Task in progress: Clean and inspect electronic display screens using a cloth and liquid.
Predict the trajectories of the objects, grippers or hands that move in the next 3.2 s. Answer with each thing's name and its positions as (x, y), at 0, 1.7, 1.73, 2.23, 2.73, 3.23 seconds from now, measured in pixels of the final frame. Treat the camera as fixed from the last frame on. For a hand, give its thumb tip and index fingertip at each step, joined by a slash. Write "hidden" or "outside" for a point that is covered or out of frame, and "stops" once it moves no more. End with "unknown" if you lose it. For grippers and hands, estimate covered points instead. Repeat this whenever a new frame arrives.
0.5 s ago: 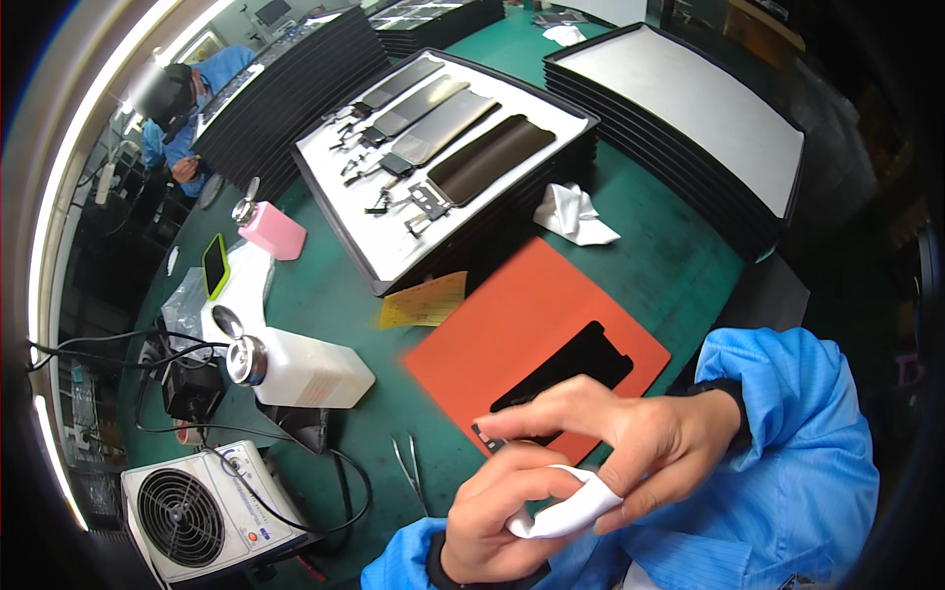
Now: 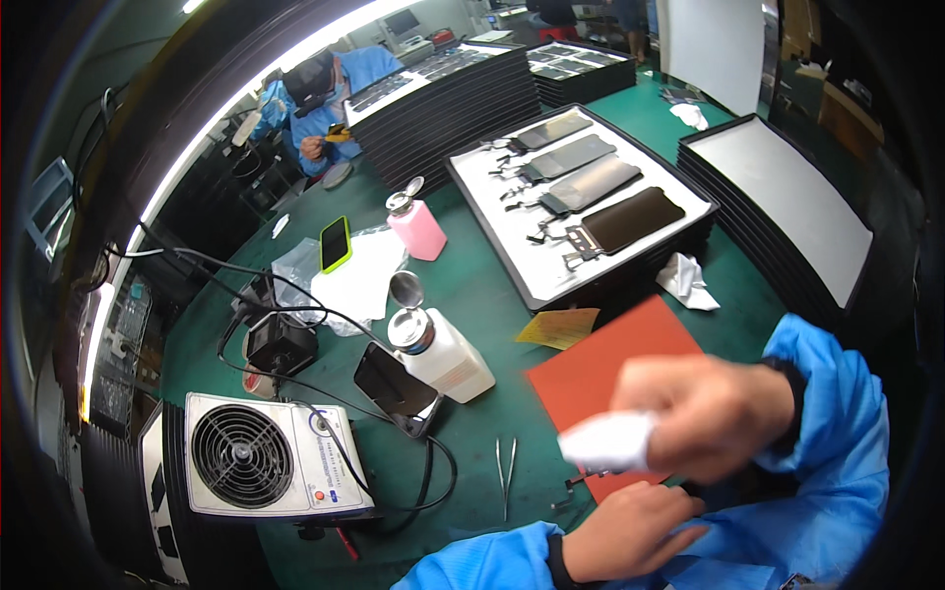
white cleaning cloth: (607, 441) (635, 478) (632, 479) (604, 456) (606, 446) (621, 439)
left hand: (683, 538)/(690, 516) (682, 542)/(667, 540) (681, 543)/(667, 540) (668, 551)/(655, 552) stops
right hand: (635, 472)/(624, 471) (663, 481)/(671, 468) (659, 486)/(673, 473) (644, 467)/(658, 456) (646, 460)/(660, 453) (650, 451)/(662, 444)

